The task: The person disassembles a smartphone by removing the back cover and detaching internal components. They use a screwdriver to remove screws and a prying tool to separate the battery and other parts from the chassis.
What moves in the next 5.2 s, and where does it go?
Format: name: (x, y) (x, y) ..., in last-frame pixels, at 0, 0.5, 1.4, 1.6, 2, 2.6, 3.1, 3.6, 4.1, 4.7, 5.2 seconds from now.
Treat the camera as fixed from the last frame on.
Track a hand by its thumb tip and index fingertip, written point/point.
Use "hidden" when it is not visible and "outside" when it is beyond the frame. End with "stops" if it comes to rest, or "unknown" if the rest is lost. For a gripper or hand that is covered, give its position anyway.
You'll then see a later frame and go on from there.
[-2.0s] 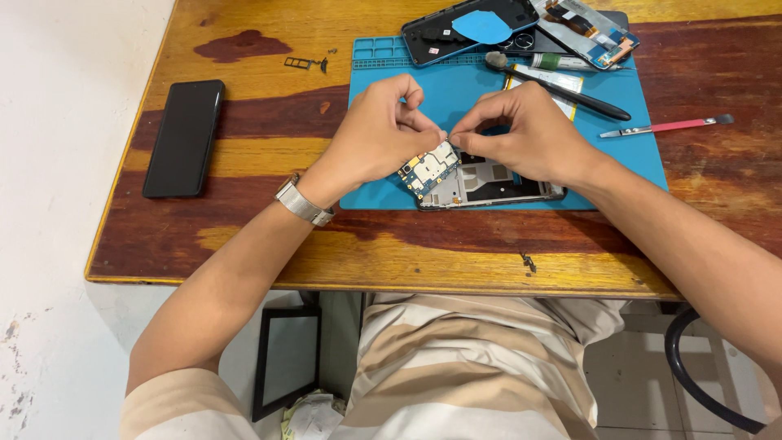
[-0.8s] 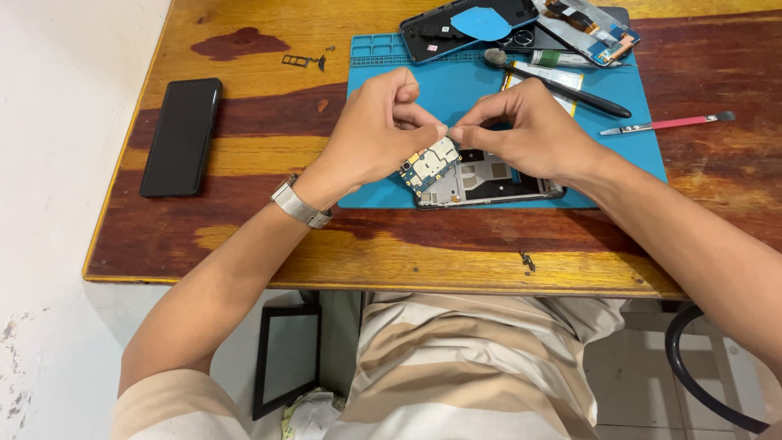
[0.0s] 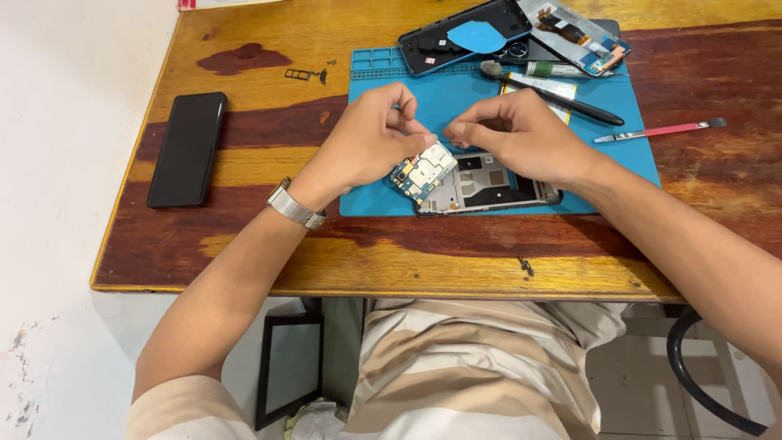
blue phone motherboard with silver shields: (423, 171) (422, 175) (423, 175) (421, 175) (432, 174) (435, 174) (438, 177) (437, 179) (434, 182) stops
left hand: (432, 140)/(408, 126) (423, 145)/(414, 131) (423, 146)/(417, 138) (424, 145)/(416, 140) (424, 149)/(420, 139) (423, 149)/(419, 137) (425, 156)/(423, 140) (424, 157)/(422, 144) (424, 157)/(424, 145) (428, 182)/(427, 147) (428, 186)/(429, 153)
right hand: (456, 132)/(446, 134) (459, 178)/(448, 146) (475, 231)/(451, 148) (474, 231)/(451, 149) (472, 232)/(453, 150) (466, 229)/(440, 141) (463, 233)/(440, 150) (463, 232)/(439, 150) (464, 232)/(440, 152) (462, 228)/(443, 153) (460, 224)/(441, 155)

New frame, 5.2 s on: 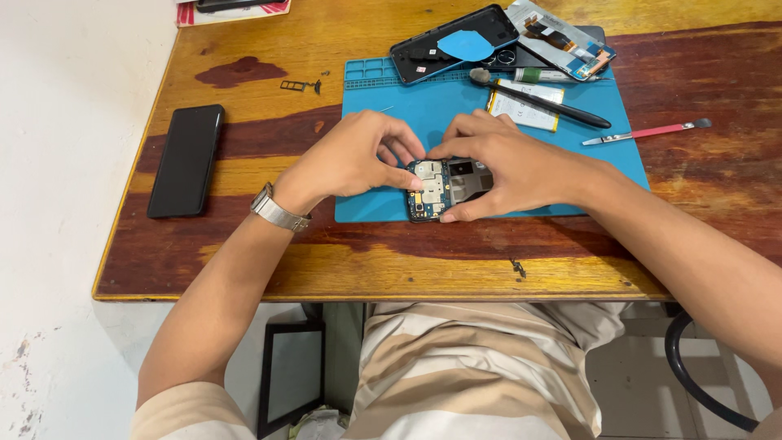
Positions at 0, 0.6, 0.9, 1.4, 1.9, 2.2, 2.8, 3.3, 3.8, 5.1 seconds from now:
left hand: (421, 189)/(421, 157) (419, 194)/(416, 162) (418, 195)/(412, 165) (427, 201)/(415, 158) (427, 203)/(431, 162) (428, 204)/(434, 167) (428, 203)/(426, 167) (427, 202)/(422, 162) (428, 203)/(411, 168) (427, 204)/(434, 174)
right hand: (451, 226)/(433, 159) (453, 224)/(434, 163) (450, 226)/(431, 159) (454, 234)/(440, 181) (460, 219)/(458, 166) (459, 219)/(457, 170) (456, 212)/(453, 164) (448, 222)/(446, 167) (447, 223)/(446, 167) (461, 222)/(453, 167)

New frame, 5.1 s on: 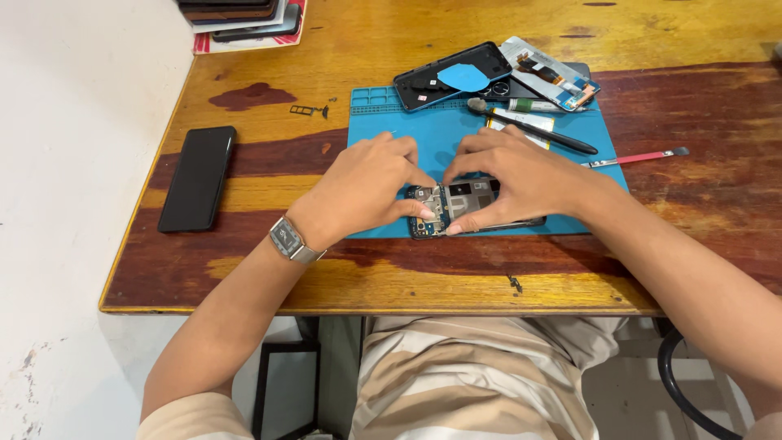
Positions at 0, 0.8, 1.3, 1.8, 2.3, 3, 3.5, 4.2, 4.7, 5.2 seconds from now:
left hand: (426, 222)/(433, 194) (430, 226)/(428, 192) (431, 225)/(429, 187) (430, 228)/(432, 195) (426, 227)/(427, 196) (426, 229)/(427, 199) (428, 228)/(425, 195) (430, 229)/(423, 195) (430, 227)/(425, 187) (404, 205)/(429, 219)
right hand: (459, 238)/(451, 188) (457, 241)/(459, 188) (451, 247)/(452, 192) (455, 244)/(460, 190) (457, 240)/(470, 190) (452, 252)/(458, 196) (441, 254)/(447, 196) (453, 248)/(459, 199) (471, 233)/(464, 169) (465, 203)/(475, 169)

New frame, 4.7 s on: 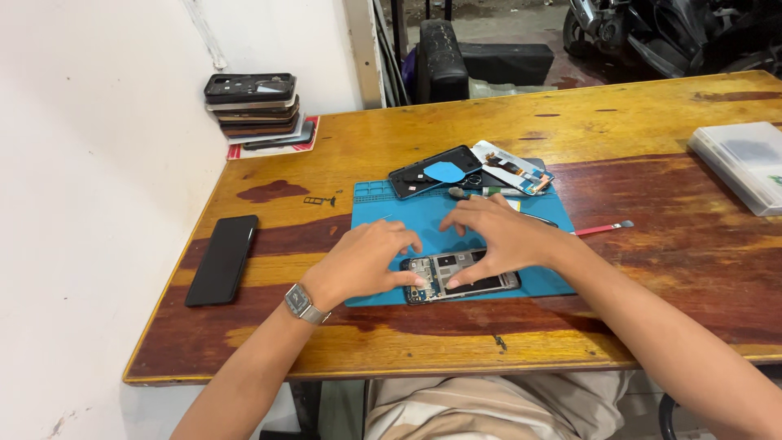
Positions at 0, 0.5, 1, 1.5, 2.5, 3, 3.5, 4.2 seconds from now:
blue phone motherboard with silver shields: (423, 279) (423, 279) (423, 279) (423, 279) (423, 279) (404, 265) (414, 235) (404, 235)
open phone chassis: (459, 274) (459, 274) (459, 274) (459, 274) (448, 272) (445, 267) (453, 239) (441, 240)
white battery with yellow edges: (488, 209) (488, 209) (488, 209) (484, 213) (494, 211) (493, 215) (506, 208) (492, 214)
left hand: (420, 287)/(414, 252) (397, 269)/(418, 280) (404, 267)/(424, 275) (425, 288)/(421, 253) (417, 302)/(430, 240) (413, 290)/(427, 226) (423, 266)/(426, 196) (433, 268)/(417, 185)
right hand: (455, 292)/(446, 237) (449, 265)/(457, 237) (497, 186)/(499, 184) (487, 231)/(500, 200) (494, 234)/(504, 189) (489, 229)/(503, 191) (460, 277)/(453, 212) (471, 244)/(463, 200)

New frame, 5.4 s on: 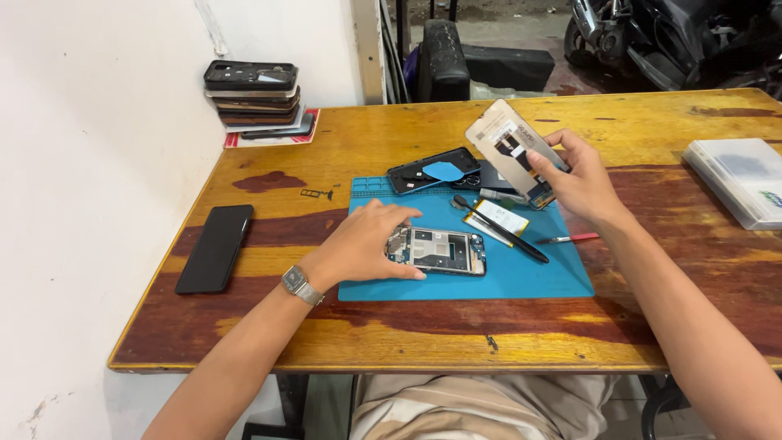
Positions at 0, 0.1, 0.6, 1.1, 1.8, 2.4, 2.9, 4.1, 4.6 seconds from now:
silver-backed phone display panel: (518, 154) (505, 160) (457, 222) (401, 202) (385, 220) (395, 223) stops
silver precision screwdriver: (503, 196) (503, 196) (503, 196) (503, 196) (508, 196) (530, 152) (468, 249) stops
left hand: (419, 282)/(419, 215) (419, 282)/(419, 217) (420, 231)/(423, 202) (362, 158)/(380, 169) (380, 171)/(395, 182) (414, 217)/(403, 184) (415, 216)/(407, 194) stops
right hand: (533, 157)/(536, 156) (521, 163)/(524, 158) (473, 221)/(473, 217) (543, 204)/(546, 202) (523, 210)/(522, 195) (521, 171)/(527, 169) (450, 253)/(435, 230) stops

